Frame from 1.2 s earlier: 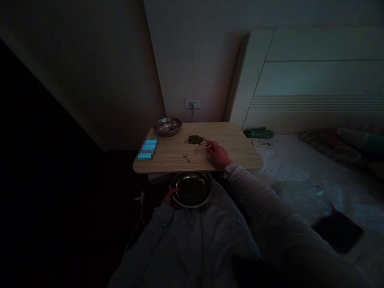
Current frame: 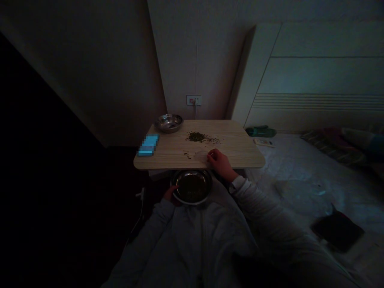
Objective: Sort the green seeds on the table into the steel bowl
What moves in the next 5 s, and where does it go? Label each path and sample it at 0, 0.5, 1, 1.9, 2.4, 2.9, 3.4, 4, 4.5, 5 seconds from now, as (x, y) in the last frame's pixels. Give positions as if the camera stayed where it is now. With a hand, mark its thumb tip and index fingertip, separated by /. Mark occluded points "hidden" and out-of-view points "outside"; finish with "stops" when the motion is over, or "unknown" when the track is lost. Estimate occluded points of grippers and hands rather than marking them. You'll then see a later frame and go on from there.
clear plastic scraper: (202, 155) (202, 156) (202, 153) (197, 150) (197, 152) (200, 155) (198, 159) (201, 158) (189, 160) (196, 161)
right hand: (208, 156)/(207, 155) (209, 156)/(208, 156) (208, 153)/(208, 153) (203, 148)/(201, 147) (204, 150)/(201, 149) (207, 154)/(205, 153) (204, 158)/(202, 157) (206, 157)/(207, 158) (193, 163)/(194, 162) (201, 163)/(202, 162)

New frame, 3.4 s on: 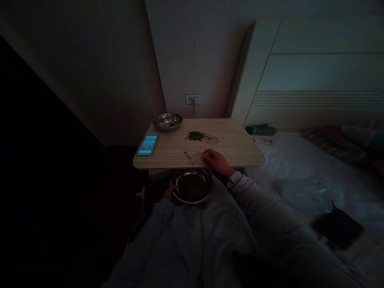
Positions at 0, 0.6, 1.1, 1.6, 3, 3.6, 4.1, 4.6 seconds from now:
clear plastic scraper: (197, 158) (201, 157) (189, 159) (196, 160) (207, 143) (198, 149) stops
right hand: (203, 157)/(202, 156) (206, 156)/(207, 157) (193, 162)/(194, 161) (201, 162)/(201, 161) (213, 144)/(213, 144) (205, 147)/(204, 147) (204, 149)/(203, 150) (204, 149)/(202, 150)

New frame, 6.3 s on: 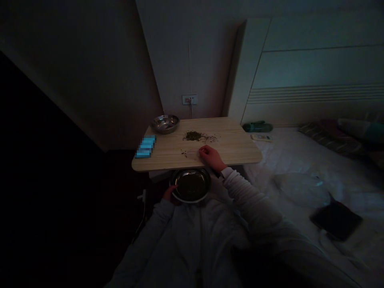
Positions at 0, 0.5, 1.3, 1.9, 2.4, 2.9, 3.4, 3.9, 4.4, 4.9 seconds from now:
right hand: (199, 152)/(199, 152) (202, 152)/(201, 152) (200, 151)/(200, 152) (198, 152)/(197, 152) (196, 154)/(195, 153) (196, 156)/(194, 156) (198, 145)/(197, 146) (198, 147)/(197, 148) (193, 149)/(192, 149) (193, 151)/(191, 151)

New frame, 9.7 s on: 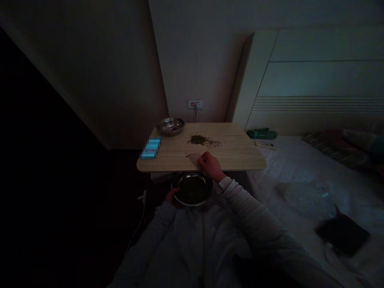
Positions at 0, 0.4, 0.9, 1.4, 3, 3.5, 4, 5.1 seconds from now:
steel bowl of green seeds: (192, 189) (192, 189) (192, 189) (193, 188) (193, 189) (191, 187) hidden (160, 192)
clear plastic scraper: (194, 158) (196, 157) (199, 155) (206, 151) (207, 149) stops
right hand: (199, 160)/(201, 158) (200, 159)/(201, 157) (204, 157)/(205, 156) (211, 153)/(212, 153) (213, 150)/(211, 149) (213, 146)/(212, 145) stops

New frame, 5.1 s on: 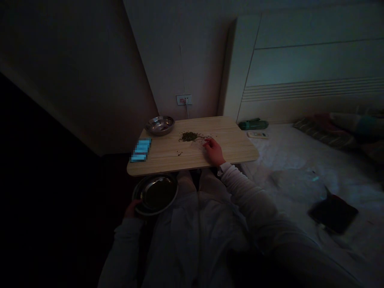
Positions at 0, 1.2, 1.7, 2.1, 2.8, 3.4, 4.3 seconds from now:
steel bowl of green seeds: (155, 194) (187, 185) stops
clear plastic scraper: (199, 143) (192, 143) (191, 144) (193, 143) (193, 144) (190, 145) (188, 150)
left hand: (142, 201)/(138, 198) (176, 189)/(175, 182) unknown
right hand: (205, 144)/(203, 141) (199, 143)/(197, 141) (198, 145)/(196, 141) (200, 143)/(198, 139) (198, 144)/(196, 140) (197, 146)/(194, 142) (196, 149)/(192, 145)

